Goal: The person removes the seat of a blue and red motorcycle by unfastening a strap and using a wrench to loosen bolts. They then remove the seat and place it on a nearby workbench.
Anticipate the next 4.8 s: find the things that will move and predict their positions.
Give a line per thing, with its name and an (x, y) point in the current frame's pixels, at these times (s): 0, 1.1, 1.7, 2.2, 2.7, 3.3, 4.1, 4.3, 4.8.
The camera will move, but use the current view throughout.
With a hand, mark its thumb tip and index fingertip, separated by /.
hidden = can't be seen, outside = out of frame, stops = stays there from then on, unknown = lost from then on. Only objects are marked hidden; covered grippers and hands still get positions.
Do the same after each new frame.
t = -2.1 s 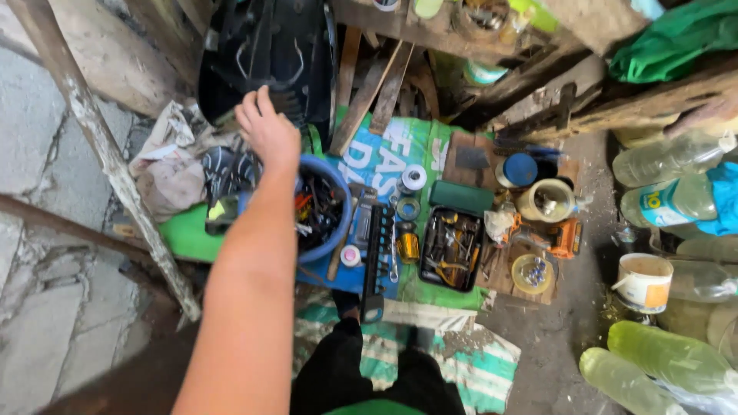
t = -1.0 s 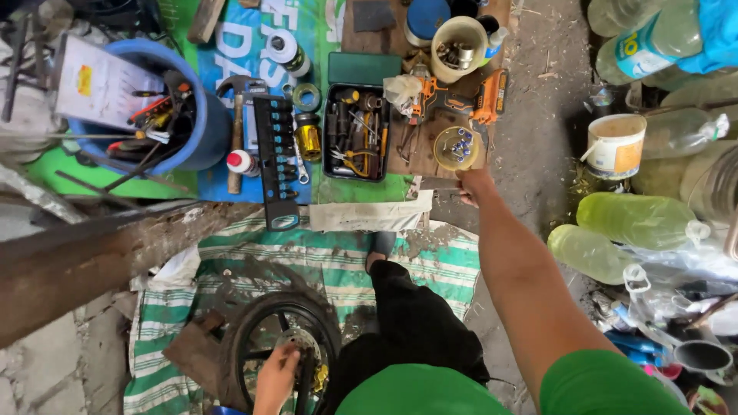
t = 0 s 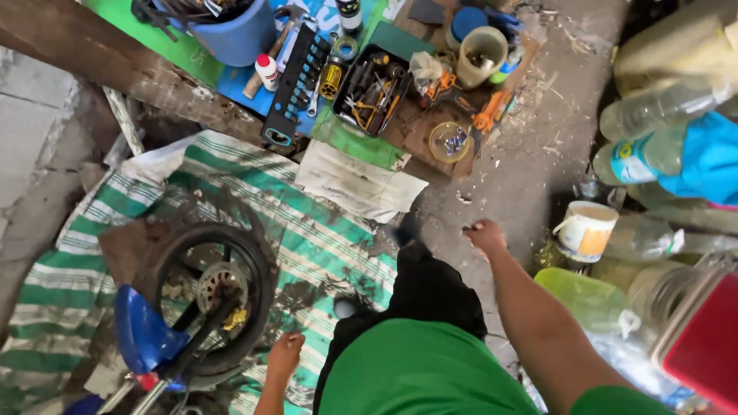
thin L-shaped hex key: (413, 120) (413, 120) (404, 137) hidden hidden (373, 344) outside outside outside
left hand: (304, 334)/(304, 333) (362, 305)/(361, 310) (369, 300)/(368, 305) (361, 321)/(359, 322) (382, 352)/(382, 353) (376, 394)/(345, 388) outside outside outside
right hand: (465, 234)/(469, 230) (425, 123)/(429, 116) (411, 138)/(399, 133) (411, 135)/(415, 133) (378, 131)/(403, 116) (375, 317)/(369, 317) outside outside outside

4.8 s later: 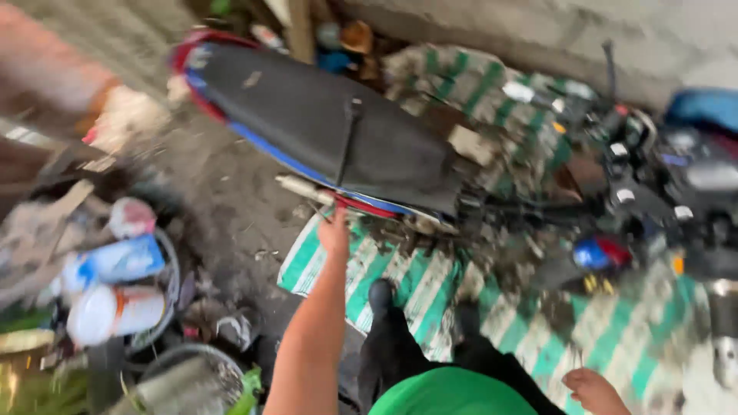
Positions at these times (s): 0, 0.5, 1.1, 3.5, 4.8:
thin L-shaped hex key: (319, 213) (344, 148) hidden outside (445, 287)
long black wrench: (347, 144) (361, 131) (478, 337) hidden hidden
left hand: (345, 209)/(341, 225) (361, 170)/(351, 176) (463, 347)/(453, 346) outside (434, 294)/(423, 286)
right hand: (564, 389)/(560, 386) outside outside outside (452, 266)/(449, 269)

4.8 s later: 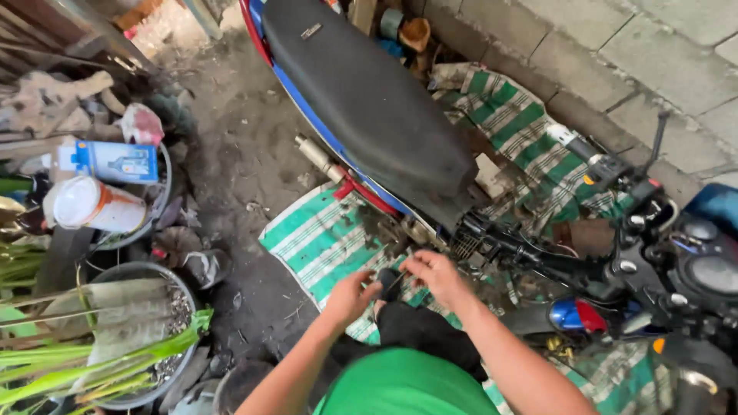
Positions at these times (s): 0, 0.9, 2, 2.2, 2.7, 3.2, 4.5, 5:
black motorcycle seat with cream underside: (369, 110) (385, 130) (581, 31) (601, 214) (581, 221) (566, 227) (517, 210) (517, 210)
thin L-shaped hex key: (394, 280) (358, 166) hidden hidden hidden hidden (361, 152) (371, 153)
left hand: (381, 283)/(375, 273) (297, 23)/(279, 12) outside outside (290, 125)/(285, 128) (288, 130)/(284, 135) (306, 83)/(307, 90) (299, 95)/(298, 102)
right hand: (407, 262)/(403, 264) (353, 163)/(347, 181) (445, 21)/(487, 18) (618, 161)/(584, 207) unknown

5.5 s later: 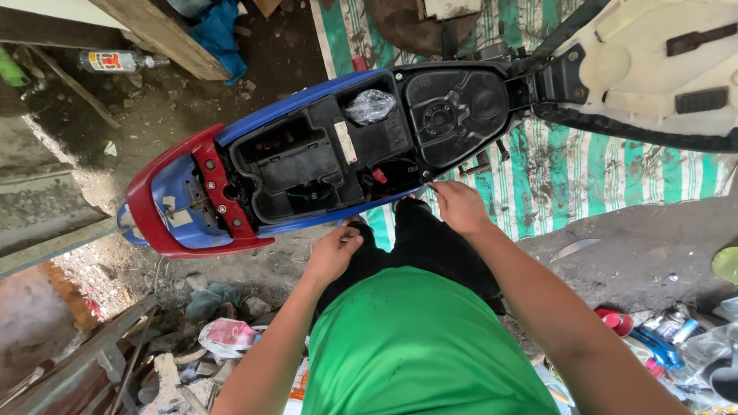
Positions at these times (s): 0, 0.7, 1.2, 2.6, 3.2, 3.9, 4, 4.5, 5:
left hand: (361, 238)/(356, 234) (405, 213)/(400, 201) (407, 183)/(409, 181) (424, 178)/(421, 174) (430, 176)/(426, 170) (426, 180)/(423, 170) (427, 180)/(423, 171) (431, 189)/(424, 176) (423, 173)/(421, 170)
right hand: (434, 190)/(432, 185) (428, 189)/(424, 191) (422, 206)/(430, 192) (426, 189)/(428, 180) (432, 181)/(431, 178) (430, 186)/(433, 184) (433, 185)/(433, 182) (427, 176)/(425, 169) (425, 183)/(420, 180)

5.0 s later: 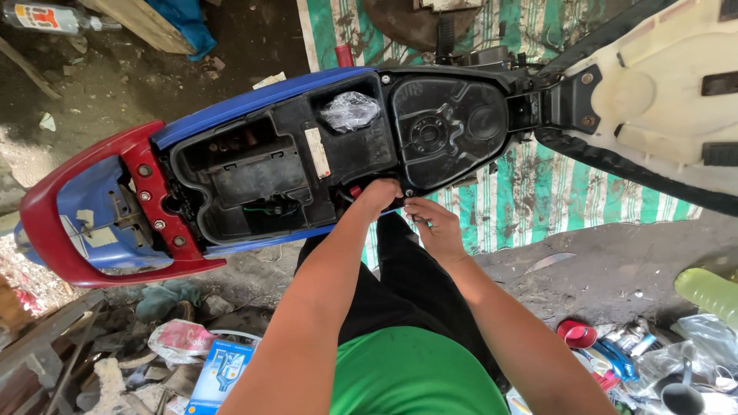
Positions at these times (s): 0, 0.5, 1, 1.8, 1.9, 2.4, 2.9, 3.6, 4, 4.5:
right hand: (409, 212)/(403, 209) (419, 205)/(409, 199) (413, 206)/(408, 201) (414, 209)/(416, 204) (418, 206)/(413, 202) (418, 204)/(414, 198) (413, 206)/(408, 203) (410, 207)/(407, 204) (411, 209)/(416, 200) (411, 209)/(411, 204)

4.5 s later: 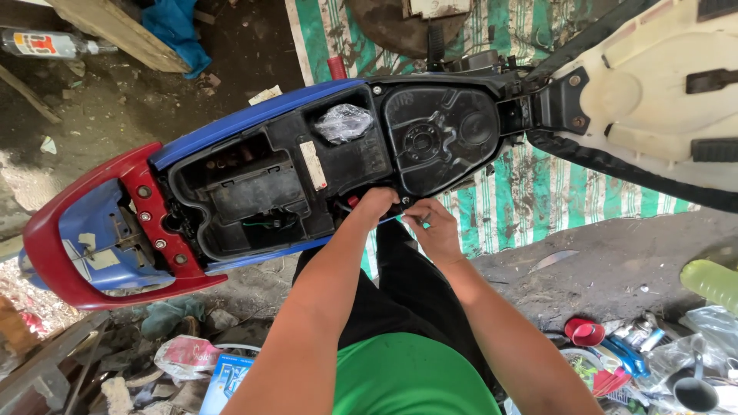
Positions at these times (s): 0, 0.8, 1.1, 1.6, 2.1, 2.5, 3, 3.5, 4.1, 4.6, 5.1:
thin L-shaped hex key: (417, 220) (427, 215) (422, 214) (425, 219) (420, 219) (426, 218) (430, 222) (427, 221) (431, 228) (429, 215) (433, 216)
left hand: (403, 198)/(398, 198) (402, 196)/(398, 198) (404, 197)/(397, 196) (405, 197)/(399, 198) (407, 194)/(401, 195) (406, 195)/(404, 199) (405, 201)/(406, 202) (408, 195)/(410, 196) (411, 199)/(409, 197) (405, 194)/(415, 195) (406, 205)/(407, 205)
right hand: (406, 215)/(405, 210) (416, 207)/(409, 202) (413, 208)/(410, 202) (411, 212)/(411, 204) (412, 215)/(406, 212) (414, 211)/(410, 207) (411, 213)/(407, 206) (414, 211)/(409, 207) (416, 212)/(411, 211) stops

